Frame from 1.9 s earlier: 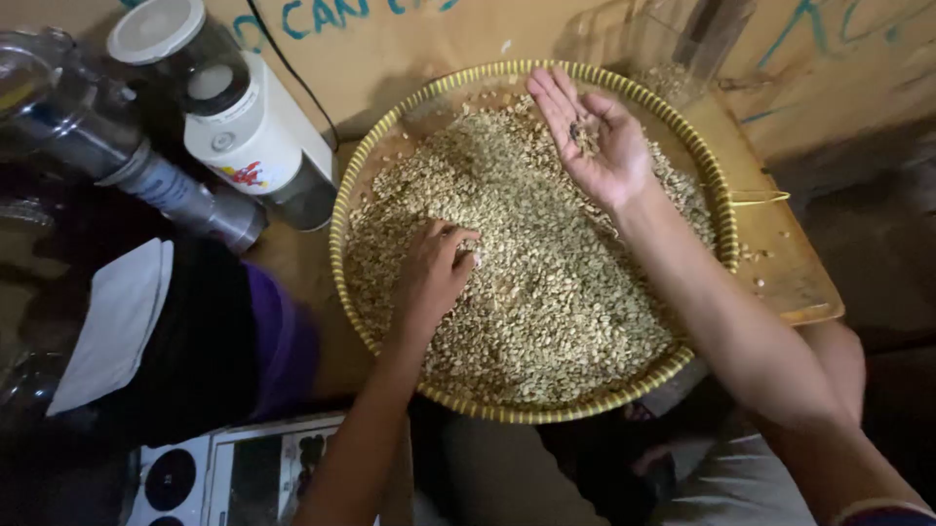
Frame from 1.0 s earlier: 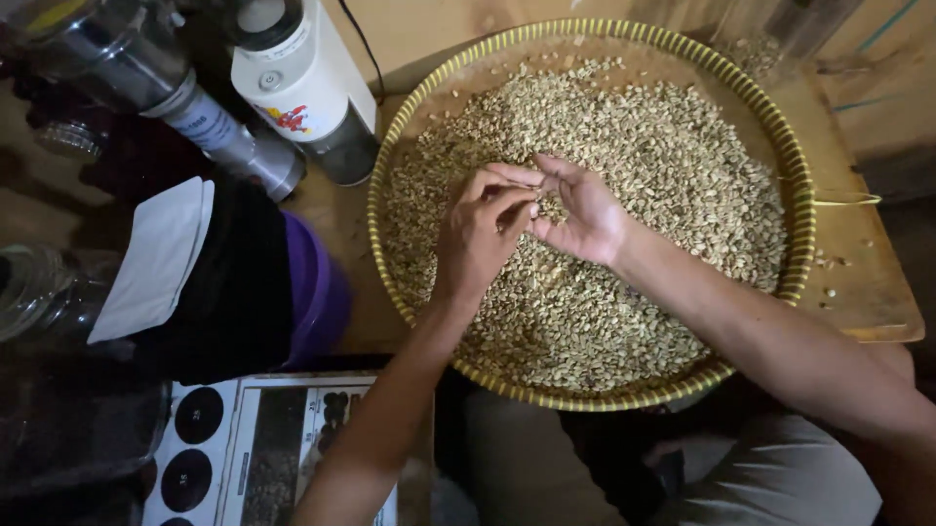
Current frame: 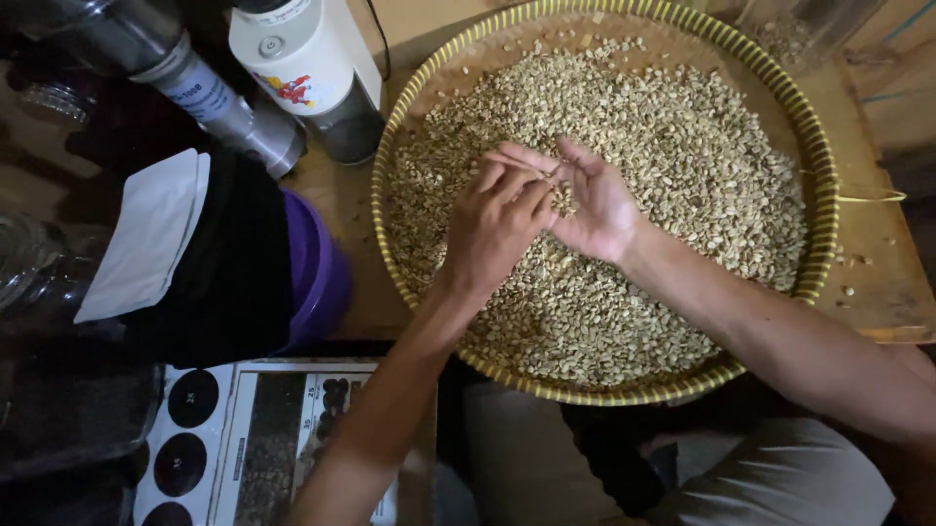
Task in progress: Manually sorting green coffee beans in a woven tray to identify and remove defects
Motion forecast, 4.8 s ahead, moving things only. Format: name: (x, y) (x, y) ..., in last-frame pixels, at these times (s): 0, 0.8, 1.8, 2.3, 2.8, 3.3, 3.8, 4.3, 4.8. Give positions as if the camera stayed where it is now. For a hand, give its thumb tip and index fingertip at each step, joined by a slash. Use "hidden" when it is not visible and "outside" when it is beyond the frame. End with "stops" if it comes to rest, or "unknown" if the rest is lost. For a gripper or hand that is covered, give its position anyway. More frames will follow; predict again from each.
handful of dark defective coffee beans: (563, 194) (562, 195) (562, 200) (568, 192) (786, 58) outside outside (769, 41) (769, 41)
left hand: (554, 193)/(550, 185) (497, 160)/(493, 148) (512, 164)/(514, 155) (499, 154)/(499, 134) (496, 150)/(495, 134) (498, 159)/(499, 152) (517, 170)/(514, 154) (520, 176)/(518, 158) (511, 169)/(505, 157)
right hand: (563, 137)/(501, 145) (563, 144)/(507, 152) (563, 149)/(512, 163) (567, 138)/(515, 142) (816, 6)/outside outside outside outside unknown

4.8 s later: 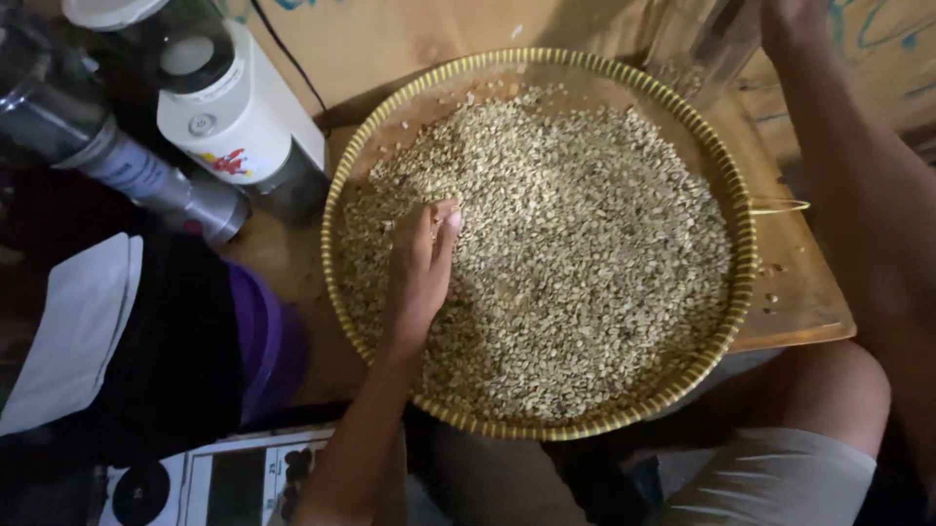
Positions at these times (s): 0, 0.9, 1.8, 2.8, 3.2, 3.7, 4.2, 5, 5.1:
pile of green coffee beans: (535, 257) (523, 253) (525, 270) (517, 255) (511, 269) (526, 272) (526, 268) (517, 267) (516, 270)
left hand: (455, 215)/(450, 203) (463, 225)/(476, 216) (528, 334)/(495, 246) (457, 165)/(457, 166) (498, 228)/(490, 233) (486, 266)/(490, 206) (458, 223)/(474, 204) (471, 209)/(458, 196) (476, 211)/(462, 200)

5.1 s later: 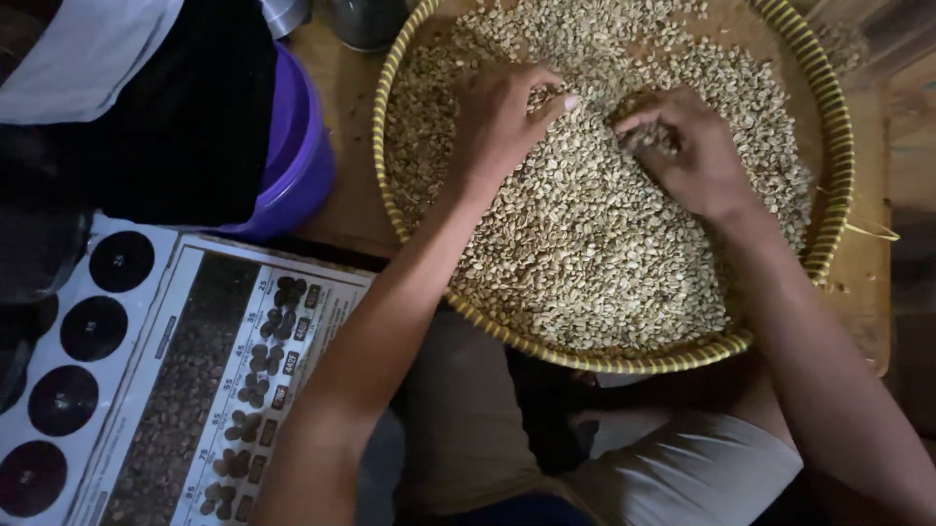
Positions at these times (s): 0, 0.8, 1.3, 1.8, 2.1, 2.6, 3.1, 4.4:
left hand: (569, 101)/(560, 82) (524, 301)/(543, 150) (539, 95)/(569, 68) (564, 87)/(587, 57) (573, 56)/(561, 66) (634, 89)/(654, 58) (549, 233)/(520, 120) (537, 191)/(538, 47)
right hand: (638, 145)/(620, 129) (604, 306)/(600, 166) (660, 142)/(635, 79) (640, 104)/(629, 75) (575, 142)/(579, 91) (672, 108)/(647, 83) (582, 161)/(578, 113) (640, 185)/(653, 59)

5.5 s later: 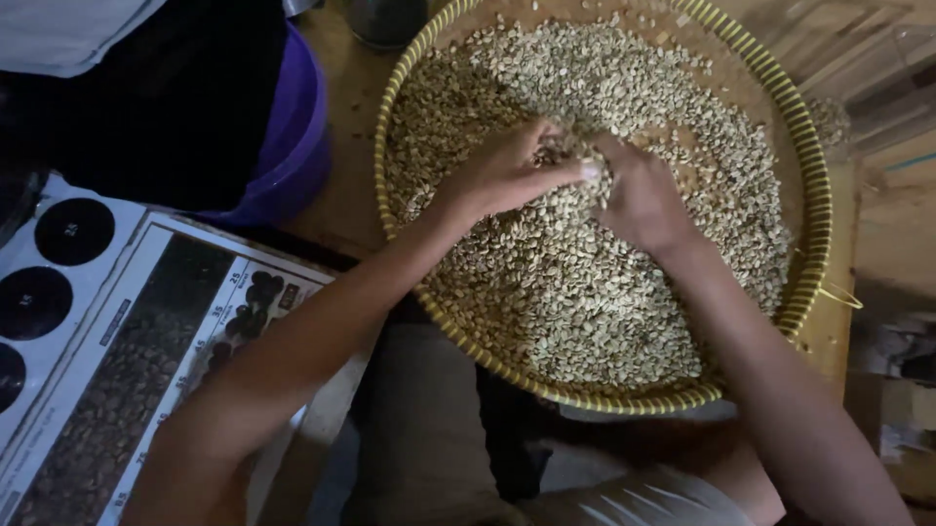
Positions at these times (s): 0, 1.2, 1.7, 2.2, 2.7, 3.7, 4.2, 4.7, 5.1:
left hand: (582, 197)/(561, 136) (566, 154)/(576, 136) (600, 174)/(579, 138) (560, 166)/(591, 141) (567, 138)/(592, 124) (604, 117)/(598, 114) (590, 120)/(598, 100) (587, 130)/(596, 123) (590, 156)/(591, 140)
right hand: (594, 211)/(575, 148) (621, 197)/(610, 163) (567, 205)/(579, 156) (633, 114)/(627, 129) (633, 131)/(629, 123) (601, 148)/(608, 148) (573, 245)/(560, 224) (566, 264)/(554, 235) (599, 199)/(594, 181)

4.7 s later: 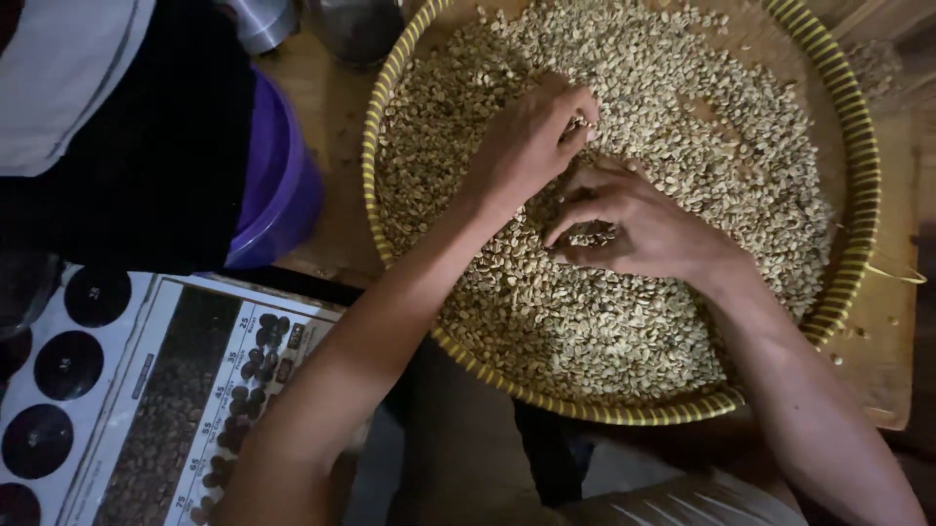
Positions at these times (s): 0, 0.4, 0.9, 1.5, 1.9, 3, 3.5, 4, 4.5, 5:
left hand: (578, 124)/(586, 117) (583, 154)/(583, 135) (611, 259)/(614, 196) (561, 131)/(575, 109) (581, 132)/(573, 117) (563, 125)/(561, 124) (530, 169)/(526, 159) (536, 209)/(527, 203) (528, 230)/(529, 218) (527, 242)/(530, 230)
right hand: (565, 275)/(549, 247) (595, 201)/(589, 181) (663, 138)/(655, 140) (633, 141)/(621, 172) (607, 129)/(597, 140) (547, 232)/(537, 221) (538, 245)/(530, 233) (618, 155)/(611, 167) (608, 157)/(606, 178) (604, 183)/(576, 158)

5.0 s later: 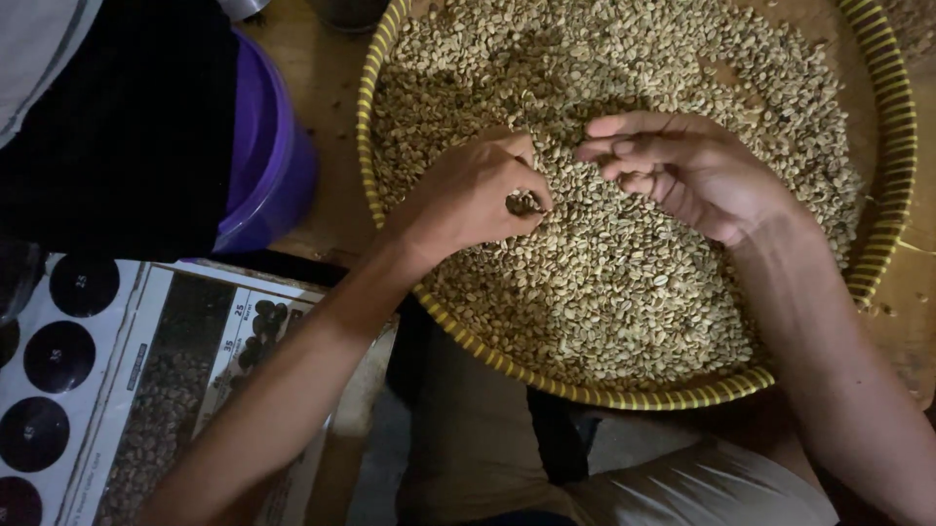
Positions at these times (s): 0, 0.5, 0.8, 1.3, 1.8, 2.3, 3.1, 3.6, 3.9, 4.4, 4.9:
left hand: (538, 220)/(541, 207) (547, 182)/(544, 174) (552, 167)/(548, 150) (569, 169)/(550, 154) (552, 195)/(551, 178) (555, 192)/(544, 150) (524, 130)/(521, 118) (530, 137)/(519, 133) (539, 176)/(537, 159) (534, 174)/(536, 155) (528, 172)/(525, 160)
right hand: (623, 154)/(592, 127) (630, 131)/(596, 124) (626, 124)/(583, 140) (597, 154)/(556, 164) (651, 117)/(623, 127) (565, 182)/(560, 167) (558, 222)/(550, 200) (596, 152)/(584, 141) (580, 184)/(569, 175) (590, 185)/(575, 193) (543, 206)/(530, 194)

